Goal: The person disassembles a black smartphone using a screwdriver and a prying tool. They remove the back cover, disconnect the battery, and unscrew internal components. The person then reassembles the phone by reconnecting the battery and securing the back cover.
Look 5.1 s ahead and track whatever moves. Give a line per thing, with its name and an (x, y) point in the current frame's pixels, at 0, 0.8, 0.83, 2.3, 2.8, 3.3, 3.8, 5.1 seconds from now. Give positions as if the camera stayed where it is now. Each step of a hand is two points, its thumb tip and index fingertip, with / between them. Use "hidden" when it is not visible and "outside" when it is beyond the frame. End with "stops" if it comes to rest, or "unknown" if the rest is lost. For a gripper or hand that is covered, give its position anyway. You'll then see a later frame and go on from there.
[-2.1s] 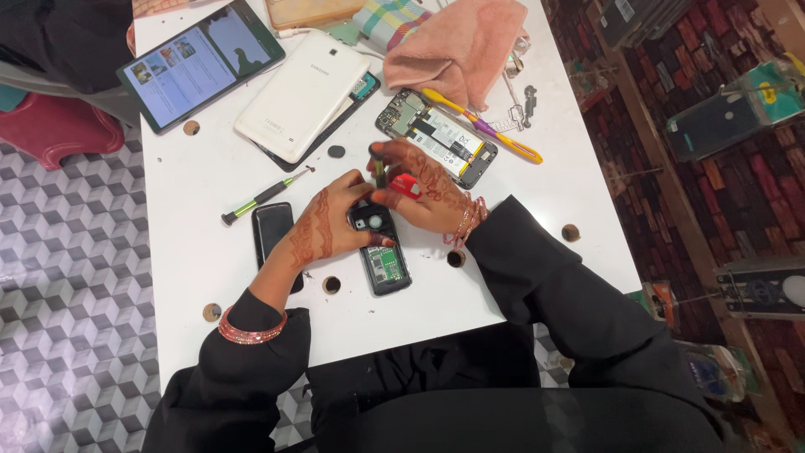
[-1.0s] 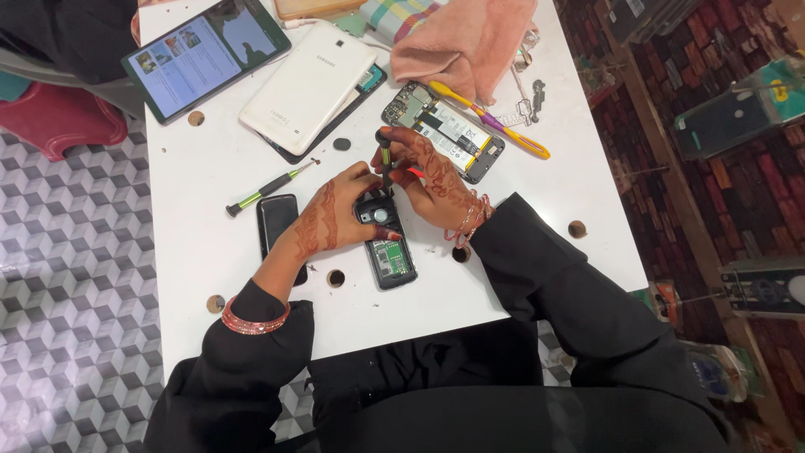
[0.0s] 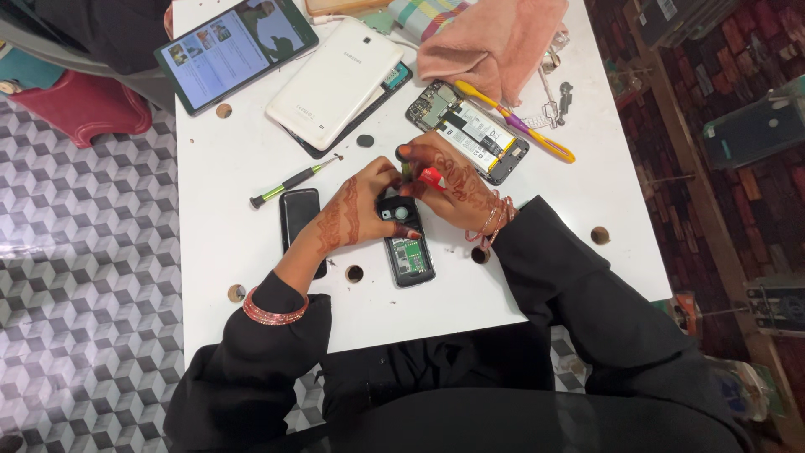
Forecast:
green and black precision screwdriver: (406, 171) (415, 164) (415, 164) (413, 163) (428, 144) (421, 152) (414, 155) (429, 143)
small round black disc: (365, 141) (365, 141) (365, 141) (365, 141) (365, 141) (365, 141) (365, 141) (379, 175)
left hand: (413, 238)/(401, 192) (411, 237)/(396, 189) (412, 237)/(397, 188) (350, 160)/(354, 157) (297, 140)/(307, 129) (305, 158)/(299, 151) (356, 170)/(352, 150) (372, 192)/(378, 146)
right hand: (410, 190)/(402, 154) (438, 183)/(413, 143) (438, 183)/(412, 144) (425, 176)/(412, 138) (441, 162)/(444, 115) (431, 165)/(429, 123) (421, 173)/(406, 134) (434, 159)/(426, 110)

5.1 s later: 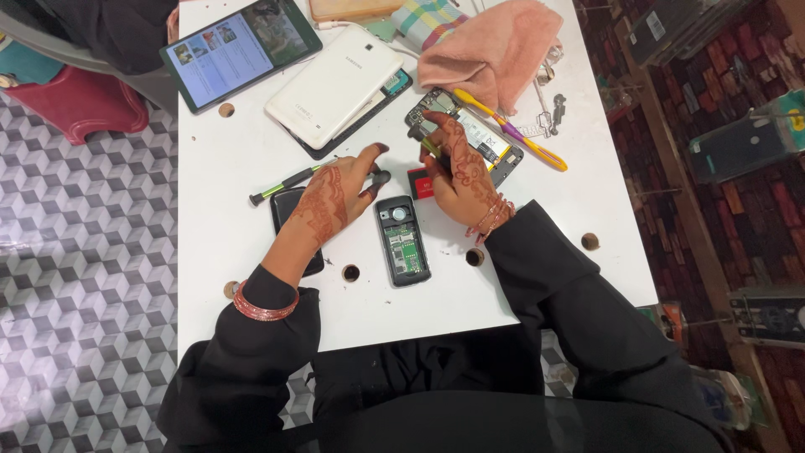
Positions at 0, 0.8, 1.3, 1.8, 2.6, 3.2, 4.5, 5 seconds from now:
green and black precision screwdriver: (431, 147) (427, 171) (428, 167) (428, 168) (424, 176) (427, 173) (425, 188) (423, 205)
left hand: (373, 194)/(381, 150) (385, 182)/(371, 131) (379, 182)/(366, 127) (385, 191)/(375, 135) (386, 196)/(385, 144) (383, 191)/(387, 143) (381, 196)/(379, 154) (389, 214)/(387, 178)
right hand: (435, 163)/(429, 115) (414, 183)/(409, 141) (410, 181)/(412, 138) (411, 182)/(411, 139) (405, 196)/(407, 155) (408, 191)/(408, 162) (408, 200)/(407, 190) (418, 213)/(414, 205)

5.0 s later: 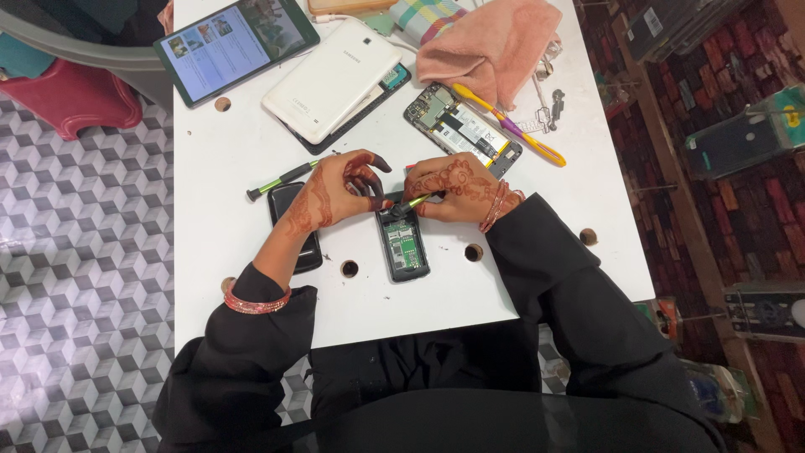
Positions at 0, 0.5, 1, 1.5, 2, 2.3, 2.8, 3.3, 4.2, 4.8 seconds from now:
small black phone with exposed green circuit board: (401, 235) (401, 235) (401, 235) (402, 234) (402, 218) (402, 197) (410, 186) (411, 180) (407, 180) (405, 182)
green and black precision screwdriver: (421, 200) (423, 198) (440, 144) (436, 147) (436, 153) (440, 151) (448, 148) stops
left hand: (387, 209)/(385, 173) (391, 217)/(393, 177) (392, 203)/(384, 173) (388, 227)/(396, 197) (390, 213)/(393, 176) (391, 195)/(382, 150) (396, 193)/(392, 157) (403, 182)/(379, 139) (406, 194)/(393, 145) (404, 197)/(395, 144)
right hand: (417, 209)/(412, 200) (417, 210)/(407, 200) (438, 153)/(415, 133) (434, 154)/(420, 141) (421, 156)/(415, 142) (410, 171)/(402, 136) (408, 174)/(388, 134) (421, 166)/(402, 126) (420, 166)/(405, 124) (409, 185)/(400, 125)

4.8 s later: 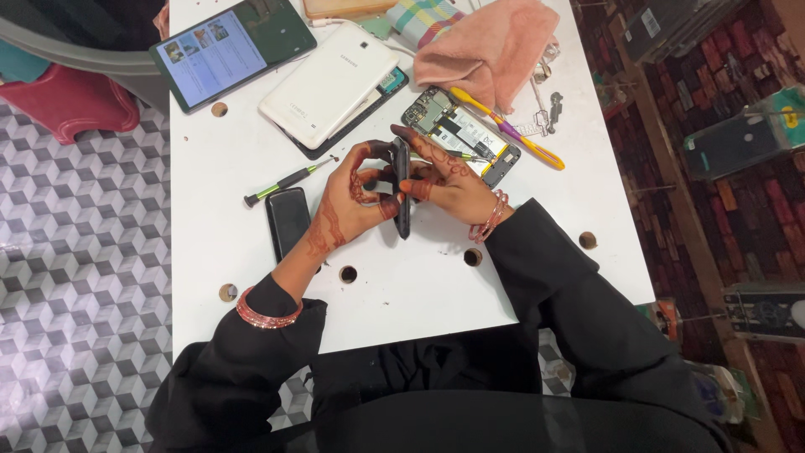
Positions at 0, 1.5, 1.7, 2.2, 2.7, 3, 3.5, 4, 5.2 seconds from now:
small black phone with exposed green circuit board: (401, 187) (414, 180) (410, 179) (406, 198) (393, 207) (393, 205) (392, 207) (388, 189) (385, 187)
left hand: (401, 202)/(391, 149) (388, 171)/(379, 145) (381, 174)/(378, 140) (391, 188)/(397, 154) (391, 185)/(384, 163) (385, 175)/(382, 168) (383, 174)/(383, 170) (375, 159)/(401, 170) (372, 162)/(397, 179)
right hand: (406, 190)/(396, 129) (424, 158)/(403, 131) (416, 161)/(407, 138) (411, 188)/(406, 170) (403, 199)/(402, 179) (393, 195)/(394, 177) (391, 200)/(394, 179) (399, 182)/(404, 166) (396, 179)/(404, 141)

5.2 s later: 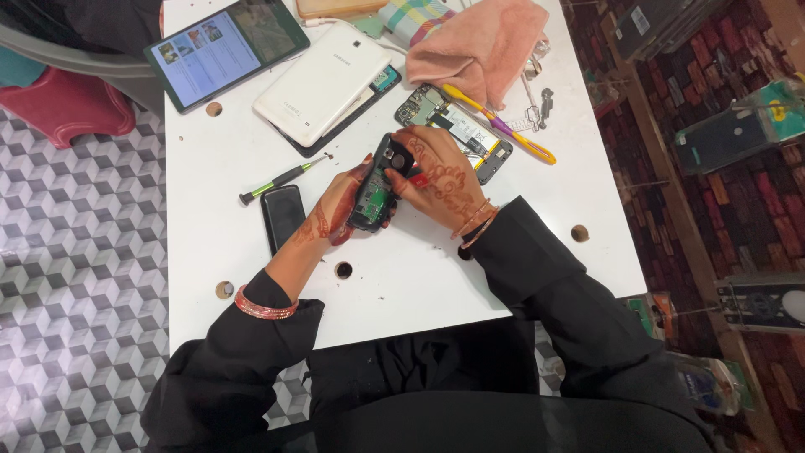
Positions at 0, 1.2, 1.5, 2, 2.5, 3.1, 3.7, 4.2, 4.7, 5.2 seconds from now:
small black phone with exposed green circuit board: (379, 184) (379, 193) (379, 195) (381, 192) (380, 193) (384, 194) (387, 178) (373, 170) (377, 151) (399, 171)
left hand: (366, 159)/(391, 176) (378, 171)/(400, 177) (375, 171)/(395, 187) (374, 171)/(393, 186) (375, 170)/(395, 180) (376, 169)/(392, 193) (371, 158)/(386, 160) (349, 154)/(360, 126) (350, 147)/(357, 127) (374, 174)/(358, 128)
right hand: (390, 176)/(397, 137) (396, 192)/(388, 156) (394, 191)/(386, 160) (393, 189)/(385, 165) (389, 200)/(383, 162) (405, 209)/(387, 166) (409, 187)/(385, 153) (404, 176)/(396, 160) (394, 166)/(405, 135) (408, 164)/(410, 122)

